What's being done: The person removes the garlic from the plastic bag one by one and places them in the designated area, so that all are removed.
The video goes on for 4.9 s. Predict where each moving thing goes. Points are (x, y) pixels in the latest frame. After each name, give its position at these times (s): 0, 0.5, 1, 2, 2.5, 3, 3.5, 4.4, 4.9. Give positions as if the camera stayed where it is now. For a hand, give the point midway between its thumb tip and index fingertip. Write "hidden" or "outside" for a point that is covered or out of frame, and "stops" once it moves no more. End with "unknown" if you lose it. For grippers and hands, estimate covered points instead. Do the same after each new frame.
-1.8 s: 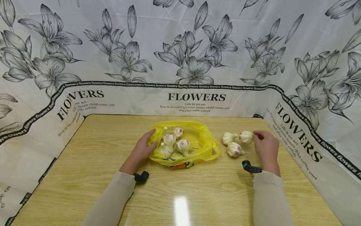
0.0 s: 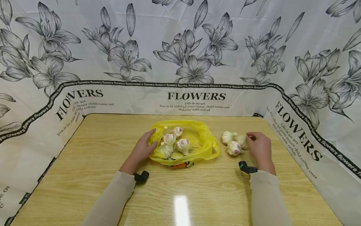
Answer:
right hand: (252, 135) (253, 132) (247, 128) (229, 129) (219, 132) (208, 134) (199, 137) (192, 140) (189, 142)

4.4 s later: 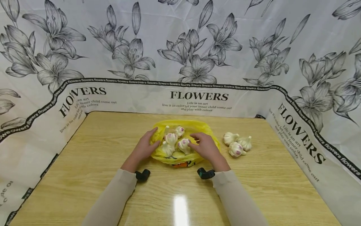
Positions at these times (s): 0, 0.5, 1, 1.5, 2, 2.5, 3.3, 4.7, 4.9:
purple-streaked garlic bulb: (184, 145) (184, 145) (183, 144) (183, 144) (185, 141) (186, 137) (189, 132) (212, 134) (216, 136)
right hand: (194, 139) (192, 142) (189, 143) (188, 145) (189, 141) (190, 137) (194, 132) (216, 134) (220, 136)

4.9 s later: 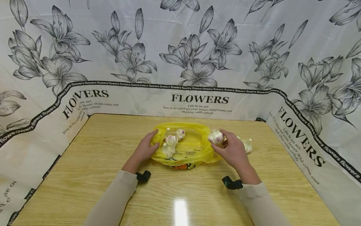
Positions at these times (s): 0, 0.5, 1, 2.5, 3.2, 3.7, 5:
purple-streaked garlic bulb: (217, 138) (227, 141) (237, 144) (258, 154) (256, 157) (254, 157) (253, 159)
right hand: (221, 138) (231, 141) (242, 144) (261, 154) (259, 157) (257, 156) (249, 148)

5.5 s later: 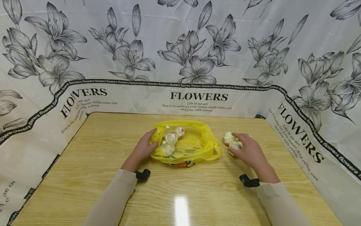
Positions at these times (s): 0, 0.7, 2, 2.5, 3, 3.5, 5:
right hand: (235, 140) (217, 139) (188, 141) (179, 143) (172, 142) (166, 143) (175, 145)

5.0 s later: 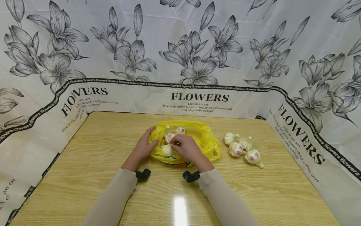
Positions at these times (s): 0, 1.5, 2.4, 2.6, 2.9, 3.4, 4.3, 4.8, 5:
white garlic bulb: (167, 150) (184, 146) (209, 152) (215, 153) (219, 154) (228, 159) (236, 166) (239, 166) (240, 166)
right hand: (176, 145) (195, 141) (221, 147) (227, 148) (231, 150) (239, 153) (245, 160) stops

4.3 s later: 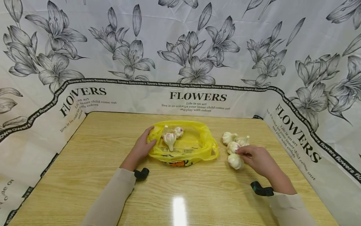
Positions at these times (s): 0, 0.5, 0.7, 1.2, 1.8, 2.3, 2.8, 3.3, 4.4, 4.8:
right hand: (243, 155) (244, 155) (245, 155) (244, 155) (239, 152) (230, 148) (220, 145) (211, 143) (195, 138) (192, 138)

